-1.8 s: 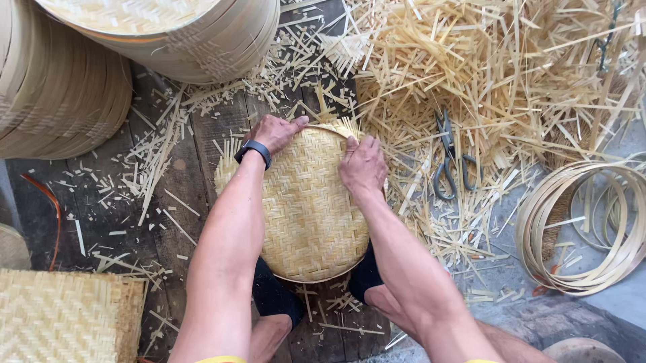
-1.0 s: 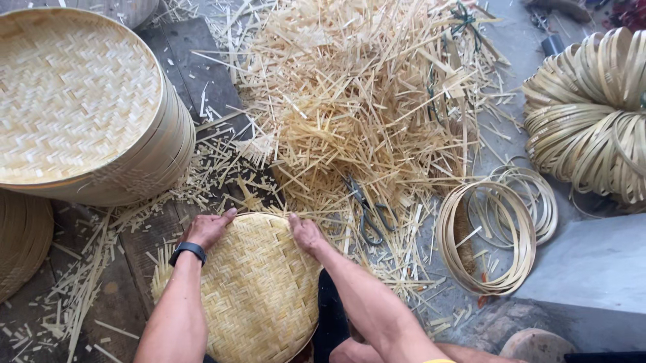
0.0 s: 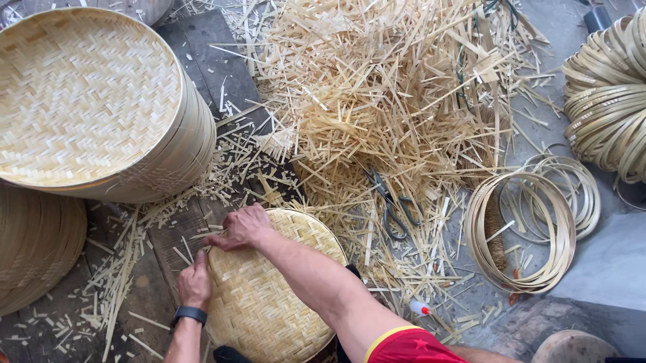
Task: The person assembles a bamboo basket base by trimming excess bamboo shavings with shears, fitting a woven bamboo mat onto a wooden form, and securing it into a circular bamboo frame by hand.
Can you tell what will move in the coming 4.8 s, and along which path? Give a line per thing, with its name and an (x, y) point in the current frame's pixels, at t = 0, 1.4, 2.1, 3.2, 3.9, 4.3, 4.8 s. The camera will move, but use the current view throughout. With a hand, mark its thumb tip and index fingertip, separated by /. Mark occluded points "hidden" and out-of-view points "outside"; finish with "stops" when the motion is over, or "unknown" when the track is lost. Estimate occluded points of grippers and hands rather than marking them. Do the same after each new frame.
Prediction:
round woven bamboo tray: (268, 290) (250, 290) (263, 293) (264, 293) (261, 300) (260, 297) (262, 288)
metal shears: (389, 202) (389, 202) (389, 202) (389, 202) (389, 202) (356, 238) (327, 256)
left hand: (200, 250)/(206, 263) (163, 319)/(176, 320) (186, 314)/(167, 315) (243, 305)/(228, 283) (220, 273)/(196, 268) (292, 266)/(238, 261) (299, 273)/(260, 251)
right hand: (204, 247)/(230, 235) (306, 238)/(299, 247) (316, 261)/(321, 247) (285, 281)/(277, 254) (360, 234)/(378, 219) (365, 267)/(364, 256) (333, 267)/(347, 254)

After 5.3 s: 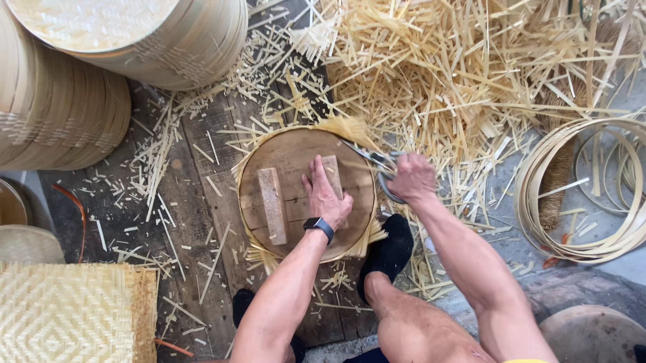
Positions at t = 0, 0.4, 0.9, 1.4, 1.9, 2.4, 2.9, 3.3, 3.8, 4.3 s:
round woven bamboo tray: (307, 195) (307, 191) (304, 192) (303, 191) (300, 194) (298, 195) (296, 200) stops
round wooden form: (307, 195) (307, 191) (304, 192) (303, 191) (300, 194) (298, 195) (296, 200) stops
metal shears: (381, 164) (378, 160) (378, 156) (379, 152) (377, 155) (380, 155) (372, 160) (367, 157) (370, 160) (372, 163)
left hand: (345, 194)/(315, 154) (345, 203)/(324, 159) (334, 212)/(332, 166) (325, 221)/(338, 185) (311, 232)/(338, 202) (322, 243)/(328, 208) (325, 167)/(266, 179) (333, 180)/(273, 171) (340, 200)/(285, 168) (338, 221)/(301, 170)
right hand: (381, 169)/(405, 164) (382, 161)/(401, 149) (381, 161)/(403, 150) (393, 154)/(405, 153) (391, 154)/(403, 156) (394, 155)/(405, 154) (383, 165)/(399, 160) (383, 159)/(397, 160) stops

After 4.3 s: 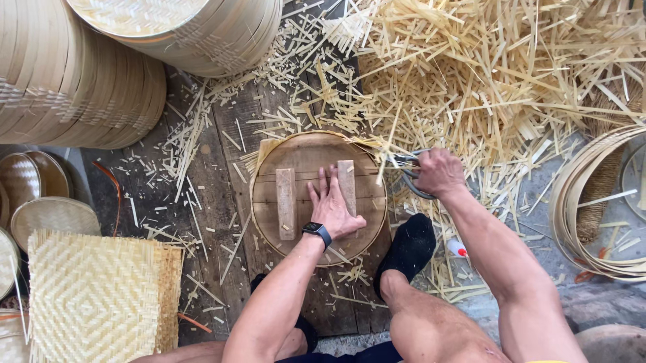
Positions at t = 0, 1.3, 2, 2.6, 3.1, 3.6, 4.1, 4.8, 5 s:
metal shears: (402, 163) (375, 148) (399, 155) (393, 159) (388, 154) (392, 155) (416, 144) (457, 143) (457, 143)
left hand: (362, 220)/(329, 166) (339, 228)/(351, 186) (327, 240)/(355, 213) (340, 177)/(292, 174) (354, 175)/(292, 176) (360, 192)/(300, 171) (365, 203)/(308, 169) (346, 142)/(332, 142) (349, 142)/(336, 139)
right hand: (412, 163)/(427, 158) (393, 160)/(404, 147) (415, 158)/(428, 155) (403, 166)/(420, 148) (398, 165)/(419, 151) (400, 167)/(422, 154) (424, 152)/(440, 161) (380, 186)/(387, 189) (382, 184)/(389, 187)

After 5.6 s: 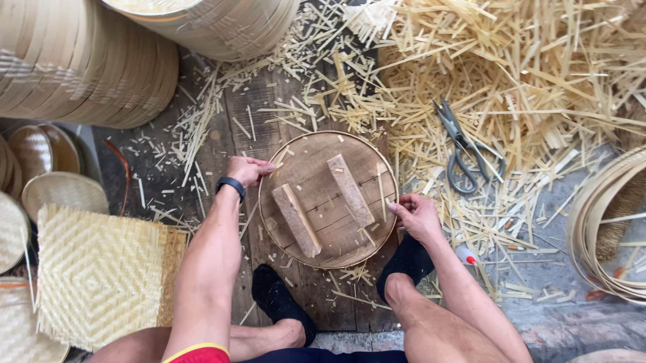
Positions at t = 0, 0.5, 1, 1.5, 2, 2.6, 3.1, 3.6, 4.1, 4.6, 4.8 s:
round woven bamboo tray: (328, 200) (328, 194) (338, 156) (339, 158) (339, 149) (434, 173) (313, 115) (357, 149) (359, 138) (397, 120) outside
round wooden form: (328, 200) (332, 193) (340, 155) (340, 156) (358, 156) (417, 180) (421, 171) (401, 163) (383, 155) (365, 148) (365, 148)
left hand: (273, 166)/(268, 166) (271, 205)/(268, 206) (314, 219)/(314, 217) (317, 217)/(308, 214) (314, 192)/(293, 174) (358, 160)/(351, 128) (213, 108)/(225, 113) (281, 104)/(286, 128) (405, 210)/(410, 188) (349, 185)/(358, 174) (308, 89)/(311, 80)
right hand: (392, 205)/(396, 201) (395, 200)/(399, 197) (402, 186)/(406, 184) (401, 186)/(407, 185) (340, 182)/(360, 149) (438, 199)/(448, 167) (467, 184)/(430, 174) (423, 204)/(423, 204) (416, 203)/(419, 208) (419, 207)/(423, 213) (421, 207)/(425, 214)

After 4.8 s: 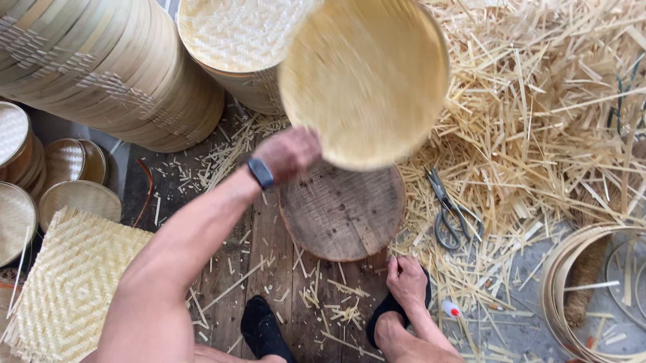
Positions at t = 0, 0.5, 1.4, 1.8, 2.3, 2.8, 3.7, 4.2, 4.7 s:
round woven bamboo tray: (363, 81) (250, 7) (256, 16) stops
square woven bamboo mat: (76, 287) (76, 287) (76, 287) (92, 318) (55, 361) outside (327, 208) (329, 212) (323, 210)
left hand: (311, 142)/(314, 136) (253, 65)/(270, 58) (232, 155)/(236, 125) (178, 320)/(140, 303) (142, 335)/(137, 331) (190, 322)/(196, 295) (266, 221)/(261, 220) (273, 221)/(265, 224) (269, 219)/(257, 221)
right hand: (392, 258)/(396, 266) (394, 257)/(398, 266) (399, 256)/(402, 264) (414, 238)/(407, 244) (399, 273)/(394, 270) (420, 264)/(411, 265) (396, 240)/(399, 240) (391, 220)/(394, 216) (326, 246)/(328, 216)

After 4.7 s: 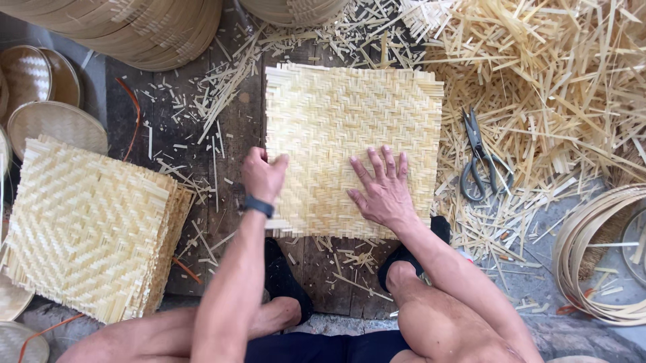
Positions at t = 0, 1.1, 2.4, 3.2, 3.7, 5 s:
square woven bamboo mat: (352, 151) (358, 156) (334, 150) (371, 170) stops
thin bamboo hoop: hidden hidden outside outside (566, 310) (449, 132)
left hand: (283, 155)/(269, 156) (292, 161)/(280, 158) (326, 225)/(328, 227) (466, 249)/(452, 228) (529, 235)/(516, 229) (257, 139)/(290, 147)
right hand: (348, 190)/(352, 157) (428, 165)/(439, 161) (586, 250)/(611, 259) outside outside outside/(620, 176)

